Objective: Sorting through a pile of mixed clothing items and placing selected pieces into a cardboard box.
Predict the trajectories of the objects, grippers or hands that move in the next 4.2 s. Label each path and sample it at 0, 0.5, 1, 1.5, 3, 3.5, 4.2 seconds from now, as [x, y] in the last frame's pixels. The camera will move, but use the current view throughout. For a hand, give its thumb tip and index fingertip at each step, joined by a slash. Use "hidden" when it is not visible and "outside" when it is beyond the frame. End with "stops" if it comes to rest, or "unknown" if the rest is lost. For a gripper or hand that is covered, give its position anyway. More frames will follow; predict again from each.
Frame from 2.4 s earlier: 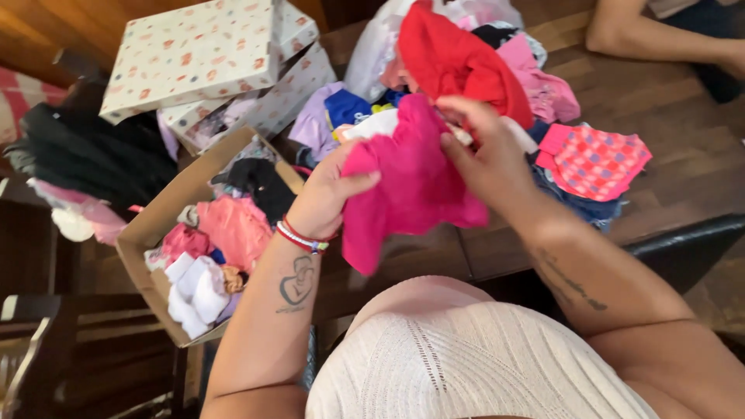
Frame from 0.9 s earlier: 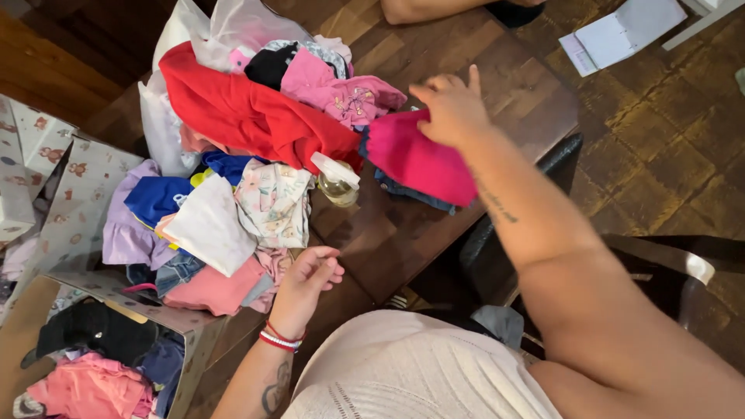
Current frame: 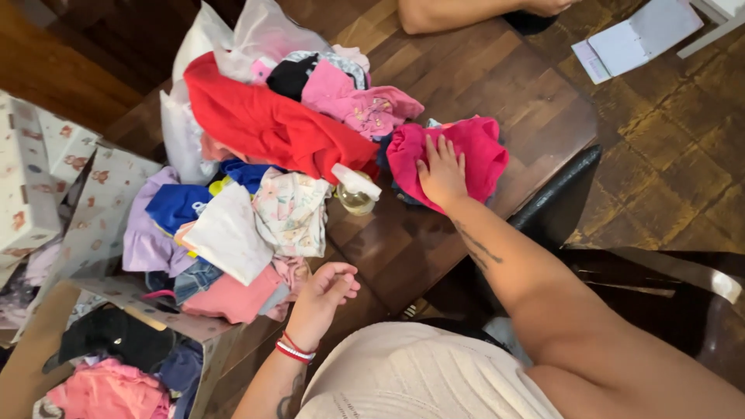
light pink pants: [111, 391] [111, 391] [111, 391] [102, 389] [128, 398] [188, 373] [241, 304]
left hand: [348, 276]/[356, 273] [272, 347]/[276, 333] [217, 410]/[217, 399] [147, 410]/[91, 403] outside/[63, 405] [136, 398]/[111, 408] [273, 362]/[255, 322]
right hand: [419, 158]/[428, 136] [298, 283]/[304, 243] [212, 375]/[188, 367] [165, 411]/[180, 395] outside/[70, 409] [181, 400]/[171, 373] [266, 315]/[271, 286]

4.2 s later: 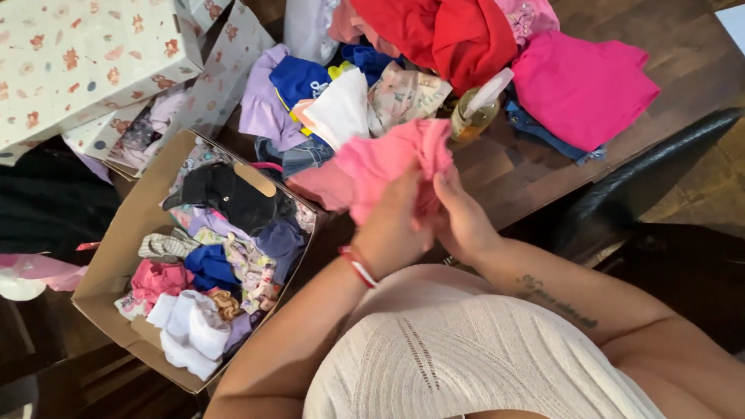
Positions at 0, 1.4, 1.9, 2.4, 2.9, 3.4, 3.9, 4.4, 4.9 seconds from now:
light pink pants: [396, 165] [371, 285] stops
white leggings: [191, 331] [191, 331] [170, 323] [223, 256] [227, 265] [302, 201] [311, 221] [295, 219] [235, 259]
left hand: [449, 211]/[439, 169] [249, 305]/[227, 293] [165, 334]/[162, 329] [174, 300]/[158, 278] [112, 275]/[123, 250] [164, 239]/[164, 245] [210, 255]/[205, 217] [216, 273]/[210, 235] [220, 290]/[210, 252]
right hand: [437, 172]/[425, 156] [347, 218]/[335, 189] [259, 279]/[256, 261] [274, 236]/[272, 209] [328, 239]/[350, 260] [428, 130]/[438, 145] [458, 135]/[379, 137] [403, 126]/[383, 128] [287, 248]/[281, 214]

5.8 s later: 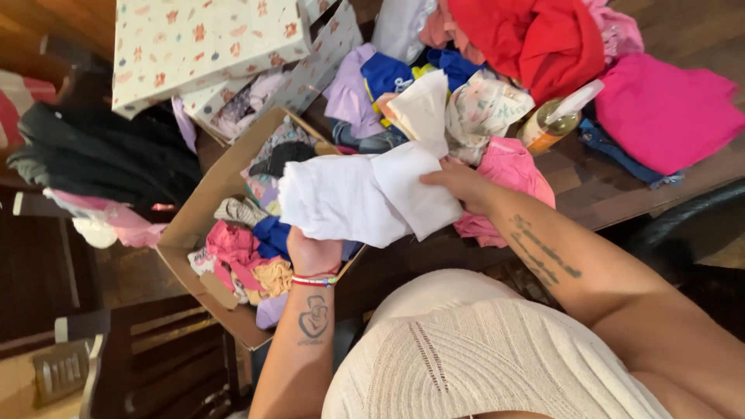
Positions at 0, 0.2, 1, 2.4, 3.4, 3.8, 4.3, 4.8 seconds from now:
white leggings: [367, 196] [422, 179] [535, 218] [511, 188] stops
blue shorts with yellow stripes: [271, 236] [271, 236] [271, 236] [271, 236] [234, 221] [343, 204] [550, 157] outside
left hand: [353, 218]/[355, 181] [398, 209]/[403, 171] [514, 234]/[499, 214] [314, 268]/[312, 253] [206, 212]/[207, 210] [301, 188]/[293, 179] [476, 218]/[484, 229] [546, 211]/[563, 203]
right hand: [421, 178]/[427, 162] [440, 168]/[430, 163] [560, 210]/[544, 189] [359, 220]/[330, 223] [336, 253]/[318, 207] [376, 235]/[377, 210] [573, 124]/[579, 136] outside

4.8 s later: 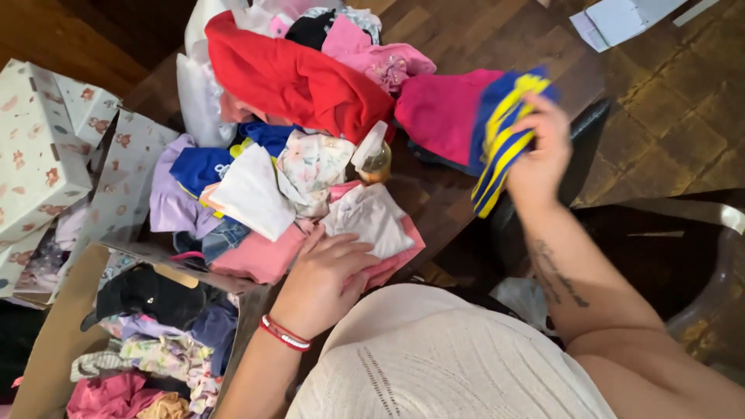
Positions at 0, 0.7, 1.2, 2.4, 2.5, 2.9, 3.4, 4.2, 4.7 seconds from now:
blue shorts with yellow stripes: [510, 134] [468, 97] [441, 104] stops
coral pink shorts with bow: [111, 397] [111, 397] [111, 397] [101, 378] [82, 388] outside [231, 329] [534, 56] [469, 102]
left hand: [366, 277]/[376, 264] [366, 259]/[387, 245] [298, 321]/[305, 307] [107, 393]/[95, 387] [82, 411]/[62, 411] outside/[27, 411] [229, 329]/[211, 316] [365, 236]/[366, 206] [365, 237]/[367, 212]
right hand: [499, 123]/[515, 134] [424, 121]/[439, 100] [315, 251]/[307, 233] [187, 349]/[186, 353] [171, 359]/[170, 352] [99, 399]/[97, 391] [225, 299]/[228, 281] [499, 78]/[501, 66] [425, 127]/[435, 84]

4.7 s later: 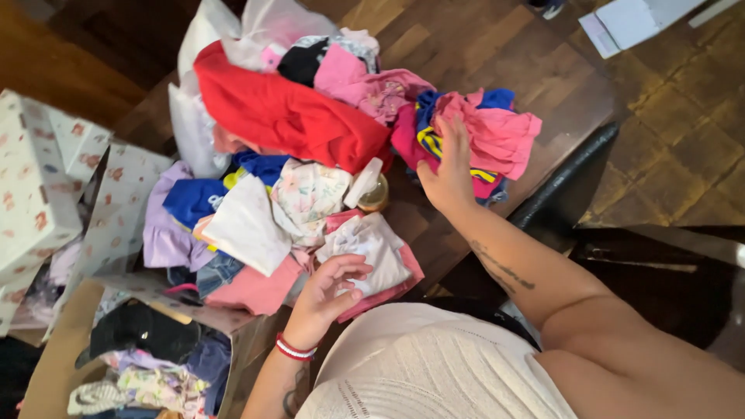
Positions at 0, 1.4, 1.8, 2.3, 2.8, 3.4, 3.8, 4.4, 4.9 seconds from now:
pale yellow ruffled shorts: outside outside outside outside [180, 357] [307, 247] [563, 157] [477, 152] [477, 152]
white garment with pink flowers: hidden outside outside outside outside [160, 389] [242, 305] [320, 287] [343, 264]
left hand: [363, 290]/[365, 261] outside outside outside outside [122, 381]/[129, 350] [223, 308]/[236, 271] [290, 273]/[305, 247] [344, 273]/[313, 242]
right hand: [427, 163]/[436, 121] [178, 397]/[173, 403] [181, 395]/[178, 400] outside [99, 389]/[125, 369] [252, 339]/[243, 280] [526, 246]/[564, 178] [388, 263]/[377, 237] [379, 278]/[360, 252]

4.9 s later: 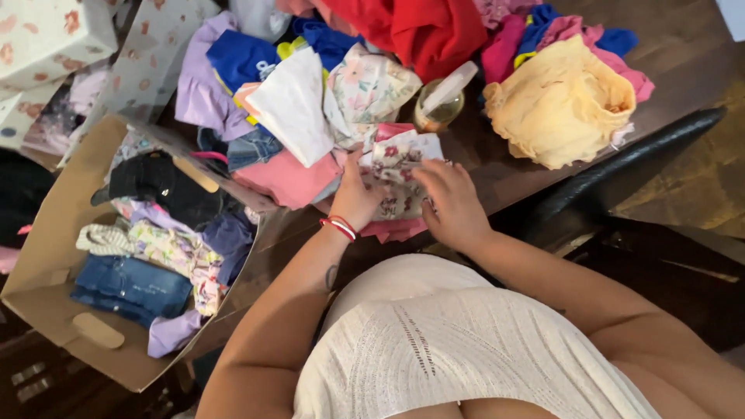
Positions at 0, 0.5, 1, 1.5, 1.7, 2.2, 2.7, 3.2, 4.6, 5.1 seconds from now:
navy blue pants: [231, 242] [231, 242] [235, 233] [185, 249] [148, 259] [181, 207] [268, 233] [231, 220] [272, 214] [354, 97]
left hand: [390, 187]/[363, 147] [318, 234]/[318, 220] [226, 273]/[217, 256] [90, 272]/[94, 258] [14, 306]/[9, 298] outside/[28, 279] [89, 296]/[128, 282] [139, 290]/[157, 238] [155, 312]/[209, 146] [250, 64]/outside
right hand: [422, 204]/[413, 171] [343, 210]/[332, 202] [223, 250]/[221, 242] [190, 266]/[175, 251] [148, 239]/[150, 231] [211, 208]/[202, 187] [350, 154]/[323, 118] [264, 206]/[241, 168] [415, 226]/[410, 187] [417, 225]/[423, 214]

